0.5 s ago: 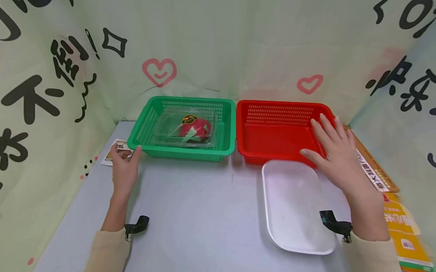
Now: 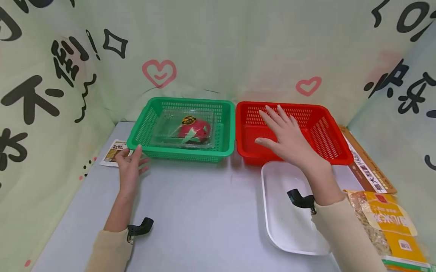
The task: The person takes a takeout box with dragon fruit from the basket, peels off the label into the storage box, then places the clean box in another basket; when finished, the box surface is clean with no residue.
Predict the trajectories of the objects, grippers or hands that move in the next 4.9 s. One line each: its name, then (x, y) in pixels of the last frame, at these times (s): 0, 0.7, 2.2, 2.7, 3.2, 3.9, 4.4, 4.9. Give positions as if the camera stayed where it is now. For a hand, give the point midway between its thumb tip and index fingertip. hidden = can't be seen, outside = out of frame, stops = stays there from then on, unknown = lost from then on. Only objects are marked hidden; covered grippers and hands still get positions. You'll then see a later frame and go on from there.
clear plastic box with dragon fruit: (183, 128) (183, 128) (182, 129) (180, 130) (180, 129) (183, 127) (182, 120) (183, 114)
black and gold label sticker: (188, 120) (188, 120) (188, 120) (186, 121) (186, 121) (188, 118) (188, 111) (191, 104)
left hand: (143, 147) (155, 149) stops

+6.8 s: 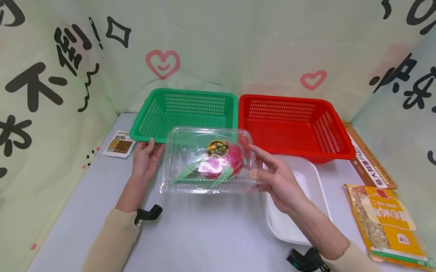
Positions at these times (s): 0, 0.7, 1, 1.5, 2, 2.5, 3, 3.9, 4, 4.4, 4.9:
clear plastic box with dragon fruit: (210, 161) (212, 180) (212, 183) stops
black and gold label sticker: (217, 149) (219, 169) (219, 173) (217, 173) (217, 174) (217, 175) (217, 175) (217, 175) (217, 175) (217, 175) hidden
left hand: (161, 136) (160, 137) (161, 138) (160, 137) (160, 137) (160, 138) (173, 146) (191, 161) (192, 163) (196, 169) (196, 169)
right hand: (255, 157) (254, 177) (252, 181) (249, 181) (248, 181) (248, 183) (252, 178) (232, 170) (227, 173) (213, 176) (212, 178)

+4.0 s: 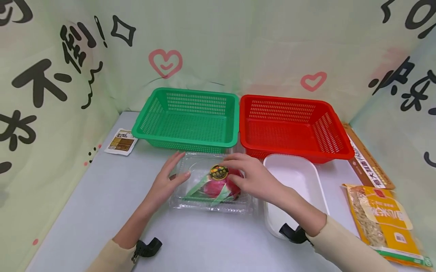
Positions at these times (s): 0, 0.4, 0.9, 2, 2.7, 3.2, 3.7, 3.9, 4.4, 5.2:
black and gold label sticker: (219, 172) (219, 172) hidden (213, 176) (214, 177) (214, 177) (218, 175) (222, 172) (242, 163) (276, 173)
right hand: (229, 171) (214, 174) (214, 176) (217, 174) (214, 176) (215, 174) (218, 170) (222, 166) (242, 161) (275, 168)

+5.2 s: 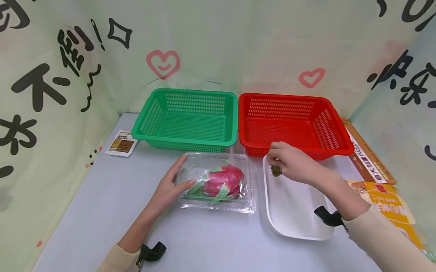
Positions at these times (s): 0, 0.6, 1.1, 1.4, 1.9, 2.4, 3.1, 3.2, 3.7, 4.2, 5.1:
black and gold label sticker: (276, 171) (281, 183) (278, 186) stops
right hand: (274, 165) (282, 179) (274, 178) (275, 178) (283, 170) (302, 161) (326, 155) (328, 155) (337, 149) (339, 147) (341, 147)

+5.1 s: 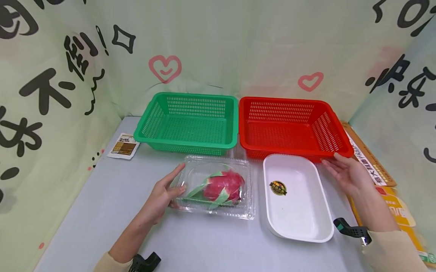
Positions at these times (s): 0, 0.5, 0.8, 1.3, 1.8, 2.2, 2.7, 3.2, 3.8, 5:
clear plastic box with dragon fruit: (215, 187) (218, 185) (224, 176) (233, 168) (245, 156) (252, 142) (267, 131) (282, 123) (287, 122) (289, 128)
left hand: (192, 174) (193, 168) (197, 159) (205, 151) (215, 140) (223, 131) (238, 121) (255, 113) (264, 112) (271, 116)

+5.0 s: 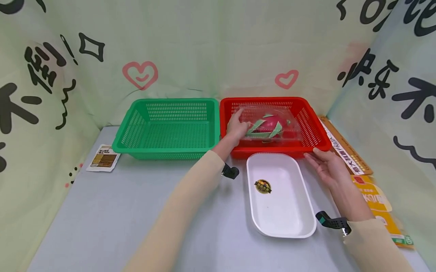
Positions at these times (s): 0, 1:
left hand: (251, 116) (259, 124)

